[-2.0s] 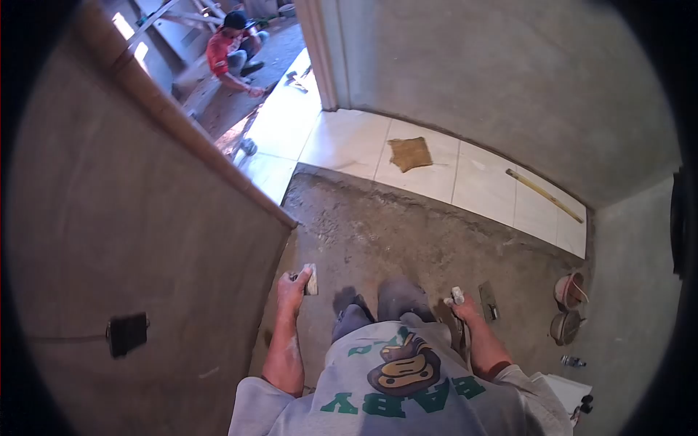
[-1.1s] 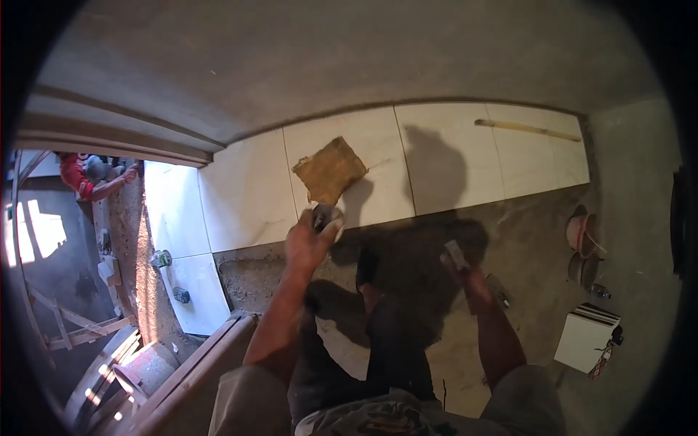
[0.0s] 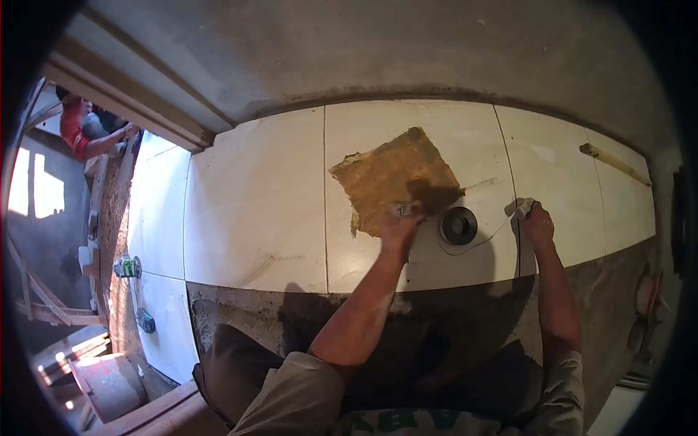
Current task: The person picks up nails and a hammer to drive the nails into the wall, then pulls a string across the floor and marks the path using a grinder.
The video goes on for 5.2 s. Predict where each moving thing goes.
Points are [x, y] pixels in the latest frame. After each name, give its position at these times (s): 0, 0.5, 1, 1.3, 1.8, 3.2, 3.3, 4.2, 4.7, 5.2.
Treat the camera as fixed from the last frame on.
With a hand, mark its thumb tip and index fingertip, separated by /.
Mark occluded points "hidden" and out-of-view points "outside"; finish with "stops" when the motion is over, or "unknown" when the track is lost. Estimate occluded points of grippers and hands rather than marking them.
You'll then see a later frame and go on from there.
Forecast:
bunch of long nails: [404, 210] [354, 239] [350, 242] [347, 231] [342, 250] [342, 250] [342, 250] [342, 250] [342, 250] hidden
single long nail: hidden hidden hidden hidden [329, 210] [321, 221] [328, 226] [364, 232] hidden hidden
bundle of white string: [523, 208] [511, 205] [524, 206] [540, 208] [540, 206] [505, 215] [507, 227] [404, 260] [401, 249] [390, 249]
left hand: [418, 205]/[414, 211] [342, 208]/[352, 205] [342, 212]/[347, 211] [344, 218]/[335, 209] [325, 207]/[329, 209] [323, 226]/[310, 230] [328, 231]/[317, 235] [360, 240]/[359, 239] [385, 244]/[391, 247] [377, 242]/[380, 268]
right hand: [523, 218]/[531, 211] [512, 216]/[520, 204] [528, 218]/[535, 207] [540, 220]/[548, 210] [543, 215]/[548, 208] [510, 215]/[513, 212] [511, 231]/[513, 230] [404, 260]/[396, 252] [391, 251]/[391, 247] [395, 245]/[391, 242]

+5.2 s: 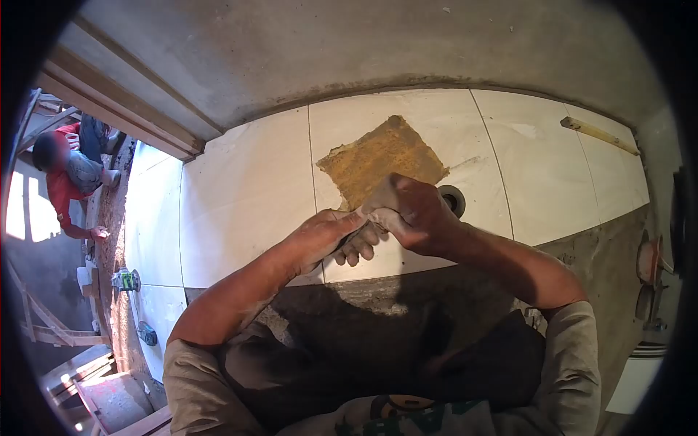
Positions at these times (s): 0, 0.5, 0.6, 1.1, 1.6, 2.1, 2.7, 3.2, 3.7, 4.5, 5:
single long nail: hidden hidden hidden [353, 193] [367, 192] [364, 208] [365, 203] [365, 199] [375, 211] [359, 198] [377, 217]
bundle of white string: [377, 217] [378, 214] [380, 216] [394, 210] [389, 222] [394, 209] [390, 210] [387, 211] [394, 215] [392, 216] [396, 221]
left hand: [365, 214]/[371, 242] [366, 213]/[371, 219] [365, 210]/[368, 216] [365, 199]/[365, 223] [378, 201]/[372, 221] [372, 220]/[366, 212] [377, 220]/[369, 210] [371, 209]/[365, 197] [371, 218]/[370, 207] [367, 210]/[365, 200] [374, 228]/[363, 220]
right hand: [381, 213]/[377, 210] [382, 221]/[377, 210] [383, 226]/[377, 212] [393, 214]/[394, 210] [387, 224]/[382, 211] [388, 209]/[390, 203] [384, 216]/[384, 212] [382, 211]/[386, 219] [387, 215]/[389, 220] stops

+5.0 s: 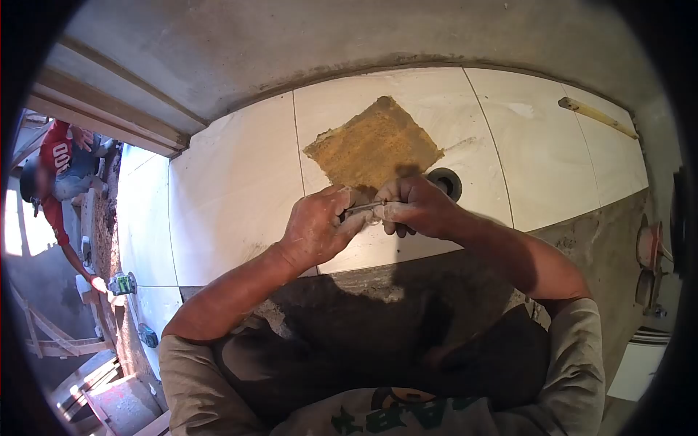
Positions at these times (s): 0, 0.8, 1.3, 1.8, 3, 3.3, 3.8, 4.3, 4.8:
single long nail: [366, 206] [358, 213] [364, 219] [361, 211] [357, 201] [352, 193] [363, 206] [358, 205] [363, 212]
bundle of white string: [387, 210] [388, 202] [392, 198] [396, 191] [374, 211] [374, 211] [380, 210] [381, 209] [387, 198]
left hand: [364, 218]/[351, 210] [348, 222]/[338, 214] [357, 231]/[347, 219] [360, 222]/[356, 223] [359, 212]/[354, 220] [358, 205]/[354, 200] [361, 219]/[348, 208] [350, 216]/[339, 212] [355, 226]/[359, 210]
right hand: [381, 212]/[381, 212] [384, 204]/[392, 205] [392, 195]/[402, 197] [394, 187]/[402, 190] [371, 216]/[375, 212] [373, 213]/[376, 213] [377, 214]/[382, 218] [381, 211]/[388, 211] [385, 197]/[394, 197]

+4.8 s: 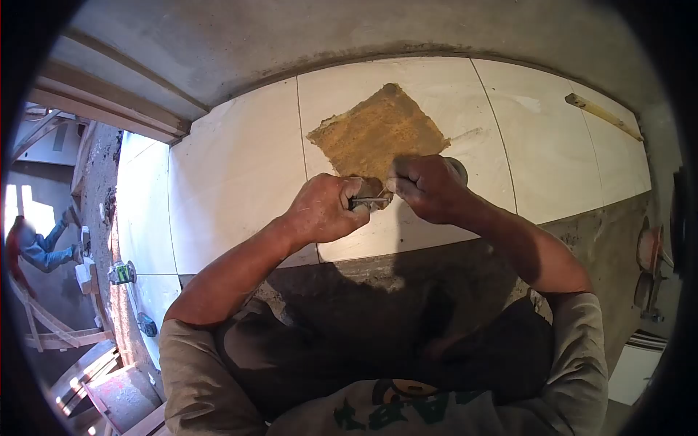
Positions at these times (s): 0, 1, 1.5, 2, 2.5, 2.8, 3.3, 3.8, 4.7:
single long nail: [369, 199] [356, 182] [350, 183] [344, 170] [358, 177] [358, 179] [361, 179] [361, 178] [359, 173]
bundle of white string: [394, 185] [389, 187] [406, 170] [386, 191] [381, 186] stops
left hand: [360, 213]/[364, 197] [367, 193]/[366, 187] [359, 197]/[357, 200] [356, 178]/[356, 193] [368, 191]/[366, 193] [365, 195]/[362, 196] [363, 195]/[357, 196] [361, 192]/[359, 191] [363, 187]/[355, 181]
right hand: [392, 184]/[401, 185] [389, 184]/[394, 189] [400, 170]/[405, 171] [386, 190]/[388, 189] [382, 183]/[383, 182] [376, 188]/[376, 190] [381, 185]/[377, 188] [380, 184]/[374, 189] [375, 186]/[375, 192]

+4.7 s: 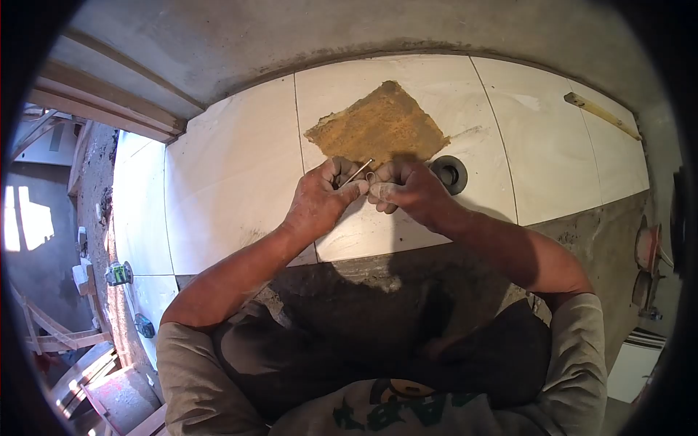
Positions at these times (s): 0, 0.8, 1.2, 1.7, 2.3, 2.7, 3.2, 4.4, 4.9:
single long nail: [359, 171] [358, 175] [347, 162] [361, 168] [356, 169] [358, 167] [360, 175] [352, 168] [357, 171]
right hand: [375, 185]/[375, 191] [378, 185]/[378, 186] [378, 179]/[384, 182] [378, 179]/[385, 181] [376, 185]/[380, 185] [376, 187]/[381, 190] [382, 183]/[386, 178] [381, 194]/[387, 192] [377, 204]/[380, 198]

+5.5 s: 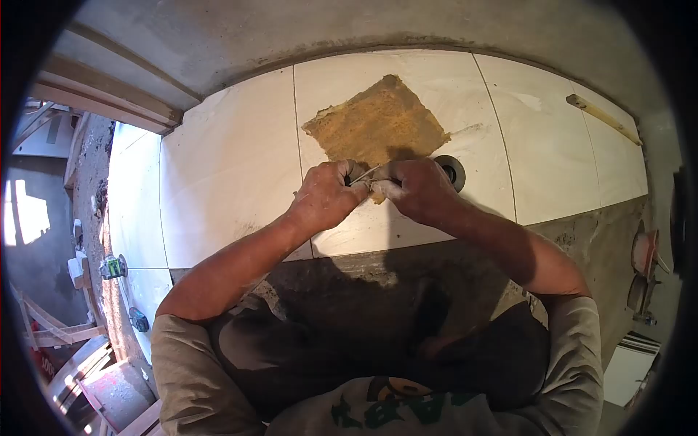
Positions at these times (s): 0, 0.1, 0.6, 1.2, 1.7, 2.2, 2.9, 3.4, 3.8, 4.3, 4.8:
single long nail: [365, 174] [366, 174] [368, 168] [365, 167] [369, 172] [364, 172] [360, 163] [360, 161] [363, 159] [366, 162] [368, 163]
bundle of white string: [378, 186] [380, 186] [382, 181] [381, 183] [383, 183] [380, 189] [382, 184] [378, 183] [380, 175] [382, 174] [388, 166]
left hand: [366, 188]/[358, 188] [366, 188]/[358, 188] [368, 177]/[364, 187] [366, 173]/[362, 190] [373, 185]/[368, 193] [363, 189]/[366, 191] [356, 177]/[361, 184] [358, 173]/[364, 179] [363, 172]/[368, 175] [364, 176]/[367, 177] [369, 172]/[362, 187]
right hand: [381, 186]/[390, 185] [379, 185]/[387, 184] [385, 180]/[389, 178] [387, 182]/[387, 176] [388, 181]/[392, 177] [384, 191]/[383, 182] [383, 185]/[384, 178] [380, 188]/[378, 171] [378, 173]/[382, 182] [382, 171]/[381, 181] [388, 167]/[388, 172]

